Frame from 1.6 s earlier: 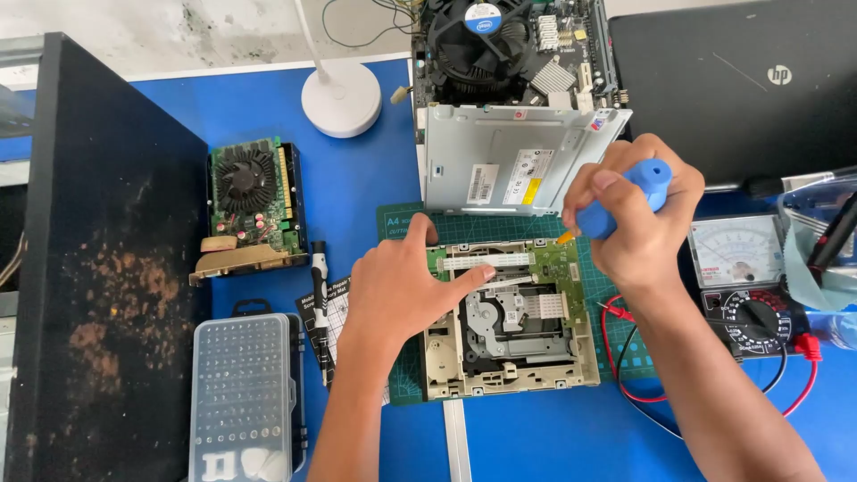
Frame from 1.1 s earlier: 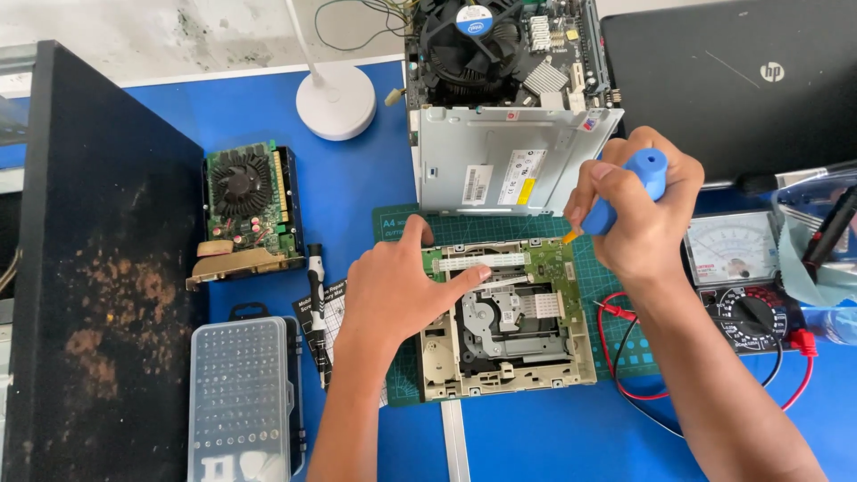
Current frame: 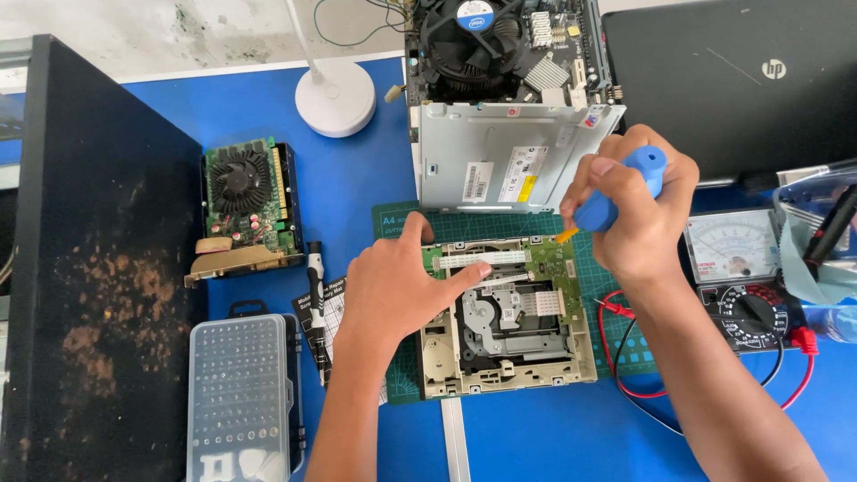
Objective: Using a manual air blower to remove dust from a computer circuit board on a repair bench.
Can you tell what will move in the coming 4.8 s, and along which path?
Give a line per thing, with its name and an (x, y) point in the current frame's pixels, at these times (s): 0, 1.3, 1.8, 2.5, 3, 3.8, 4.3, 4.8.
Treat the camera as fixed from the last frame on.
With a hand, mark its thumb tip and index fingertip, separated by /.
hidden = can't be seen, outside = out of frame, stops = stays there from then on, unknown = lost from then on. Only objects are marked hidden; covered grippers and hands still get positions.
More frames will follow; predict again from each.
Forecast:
blue rubber air blower with orange nozzle: (620, 189) (614, 193) (618, 198) (598, 211) (603, 211) (589, 215) (587, 210) (562, 218)
left hand: (489, 270)/(428, 243) (491, 269)/(429, 242) (488, 269)/(427, 241) (487, 265)/(430, 245) (485, 263)/(429, 244) (486, 263)/(428, 244) (487, 264)/(429, 245) (474, 242)/(429, 242)
right hand: (594, 164)/(612, 201) (591, 165)/(599, 198) (599, 173)/(614, 207) (574, 180)/(602, 217) (584, 189)/(595, 216) (577, 194)/(566, 201) (571, 183)/(567, 207) (541, 203)/(536, 212)

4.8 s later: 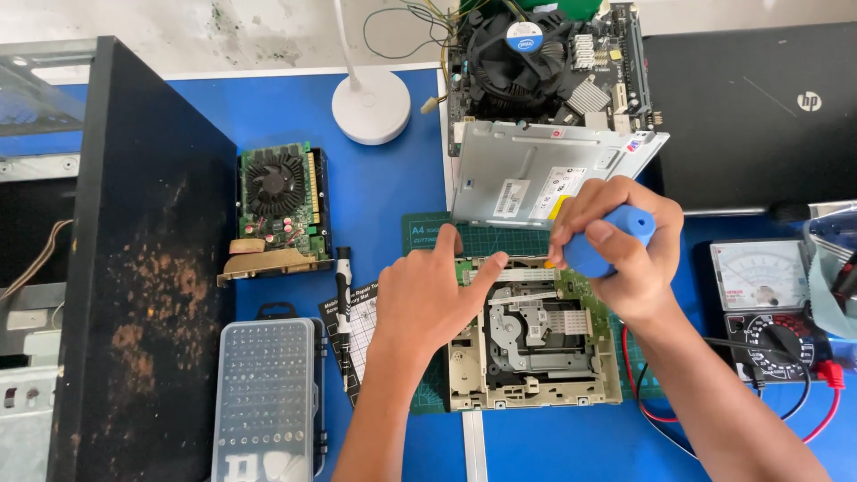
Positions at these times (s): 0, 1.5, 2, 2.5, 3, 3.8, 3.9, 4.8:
blue rubber air blower with orange nozzle: (605, 242) (584, 242) (559, 220) (554, 232) (558, 237) (548, 245) (559, 235) (572, 239)
left hand: (506, 258)/(457, 254) (484, 270)/(459, 256) (483, 263)/(459, 255) (477, 264)/(460, 256) (474, 263)/(459, 258) (475, 264)/(458, 257) (479, 265)/(457, 256) (489, 287)/(459, 257)
right hand: (586, 227)/(577, 235) (556, 224)/(567, 238) (544, 228)/(547, 194) (537, 256)/(537, 205) (541, 271)/(546, 212) (533, 261)/(535, 224) (545, 250)/(542, 212) (576, 278)/(559, 214)

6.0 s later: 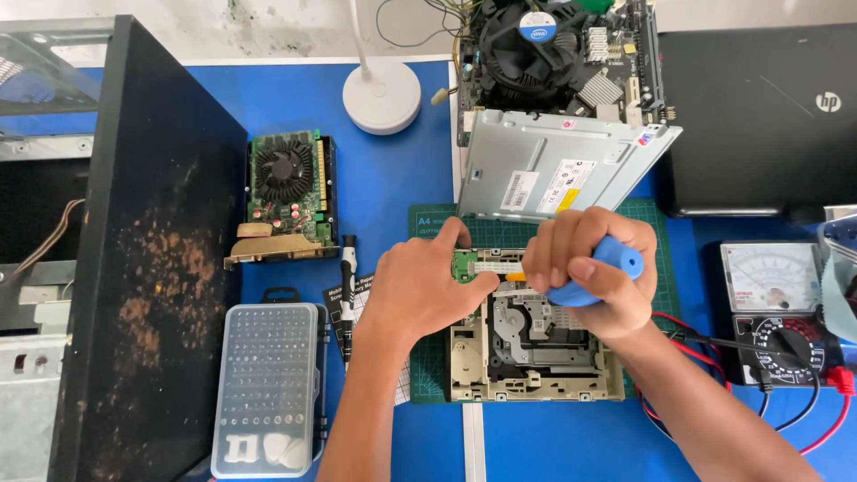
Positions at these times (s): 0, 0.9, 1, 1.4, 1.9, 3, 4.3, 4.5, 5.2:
blue rubber air blower with orange nozzle: (592, 273) (570, 276) (570, 274) (574, 262) (574, 259) (580, 250) (622, 233) (612, 234) (626, 238)
left hand: (493, 276)/(467, 248) (493, 265)/(464, 251) (495, 265)/(463, 252) (489, 265)/(465, 250) (502, 264)/(465, 250) (509, 281)/(466, 248) stops
right hand: (571, 267)/(580, 282) (546, 266)/(552, 284) (547, 259)/(563, 281) (568, 238)/(566, 260) (567, 233)/(568, 252) (552, 226)/(562, 252) (599, 203)/(602, 236) (586, 208)/(588, 237) (599, 210)/(604, 243)

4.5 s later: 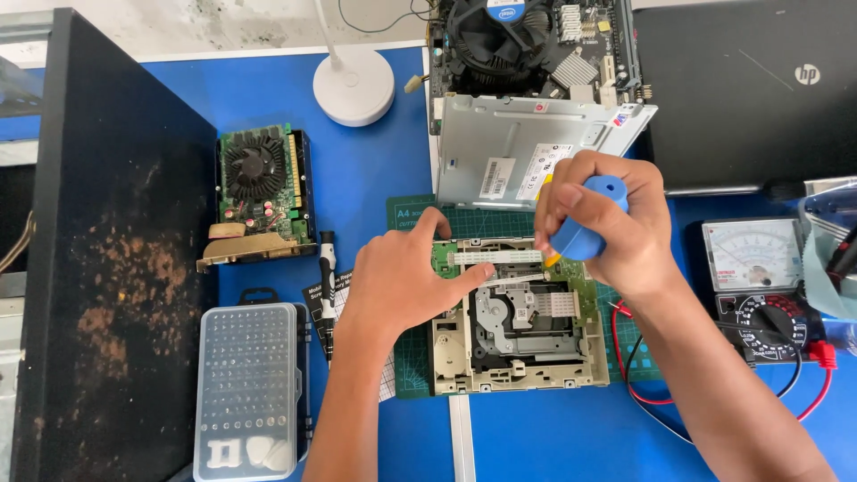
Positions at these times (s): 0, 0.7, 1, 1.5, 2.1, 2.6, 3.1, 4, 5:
blue rubber air blower with orange nozzle: (587, 220) (601, 223) (604, 210) (605, 206) (625, 201) (617, 201) (615, 208) (606, 206) (606, 218)
right hand: (559, 194)/(563, 224) (572, 195)/(580, 229) (586, 180)/(584, 208) (594, 172)/(590, 203) (603, 163)/(612, 208) (601, 158)/(592, 197) (599, 171)/(597, 209) (594, 172)/(582, 199) (583, 185)/(588, 220)

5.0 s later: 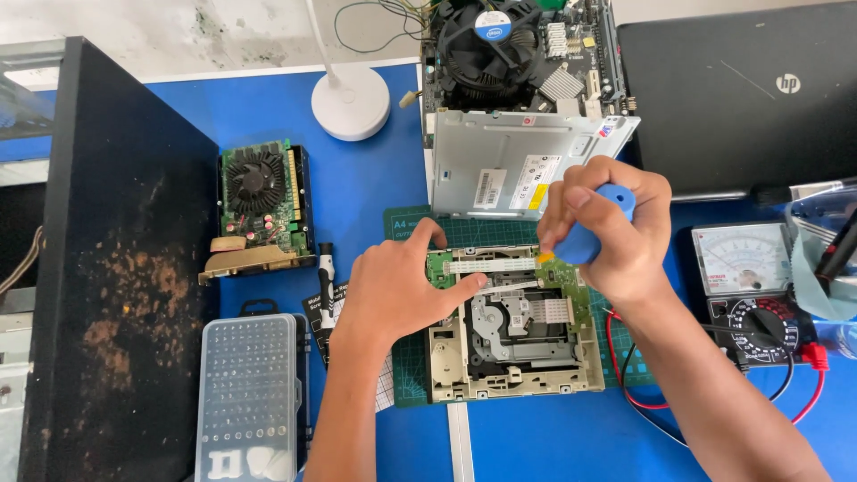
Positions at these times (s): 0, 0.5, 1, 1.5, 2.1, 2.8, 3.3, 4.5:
blue rubber air blower with orange nozzle: (592, 226) (598, 224) (585, 224) (571, 233) (570, 233) (590, 230) (599, 227) (603, 211)
left hand: (488, 282)/(444, 252) (485, 278)/(442, 251) (482, 278)/(443, 250) (481, 278)/(442, 251) (480, 279)/(441, 251) (483, 279)/(442, 251) (483, 279)/(442, 252) (489, 254)/(458, 251)
right hand: (569, 194)/(575, 228) (579, 191)/(584, 228) (557, 195)/(568, 232) (538, 210)/(548, 240) (540, 211)/(540, 235) (560, 198)/(573, 234) (561, 197)/(580, 234) (580, 180)/(581, 214)

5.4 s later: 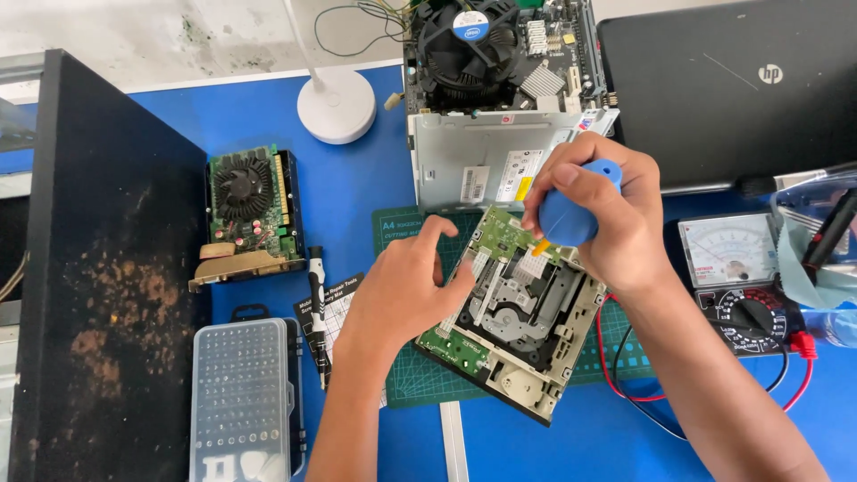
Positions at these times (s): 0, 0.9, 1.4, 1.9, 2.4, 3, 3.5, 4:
blue rubber air blower with orange nozzle: (576, 208) (556, 215) (549, 217) (551, 218) (553, 220) (528, 224) (541, 226) (544, 226)
opened optical drive with green circuit board: (514, 313) (524, 333) stops
left hand: (468, 269)/(459, 238) (465, 300)/(464, 248) (464, 301)/(461, 249) (472, 299)/(463, 246) stops
right hand: (556, 178)/(545, 196) (543, 189)/(529, 199) (502, 197)/(526, 213) (506, 200)/(528, 216) (509, 198)/(534, 218) (483, 213)/(487, 198) (492, 215)/(526, 234) (498, 212)/(525, 227)

